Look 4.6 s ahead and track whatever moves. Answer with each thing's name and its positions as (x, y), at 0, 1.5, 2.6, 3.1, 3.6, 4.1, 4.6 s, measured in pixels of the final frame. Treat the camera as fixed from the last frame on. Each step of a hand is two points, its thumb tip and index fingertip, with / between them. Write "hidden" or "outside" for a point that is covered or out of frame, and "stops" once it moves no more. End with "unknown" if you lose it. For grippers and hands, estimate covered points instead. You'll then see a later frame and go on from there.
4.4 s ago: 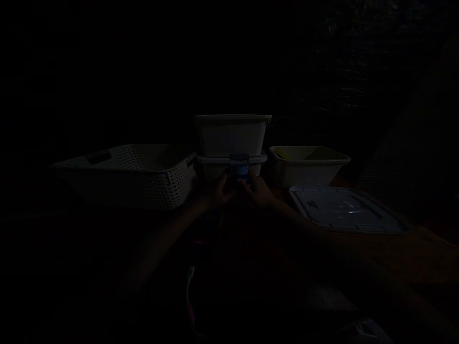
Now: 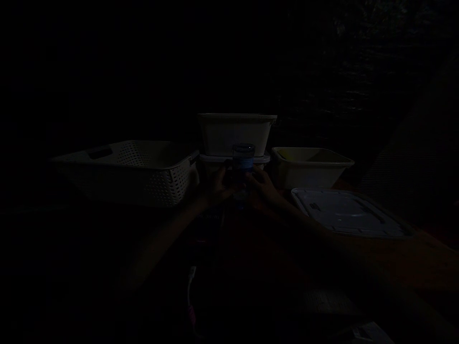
left hand: (243, 186)/(238, 163) (244, 185)/(239, 169) (242, 187)/(240, 174) (240, 190)/(241, 178) (242, 194)/(238, 179) (240, 192)/(237, 172) (241, 192)/(239, 182)
right hand: (244, 174)/(239, 170) (243, 175)/(237, 170) (240, 178)/(237, 172) (238, 181)/(239, 172) (241, 176)/(237, 176) (237, 181)/(234, 173) (238, 181)/(235, 173)

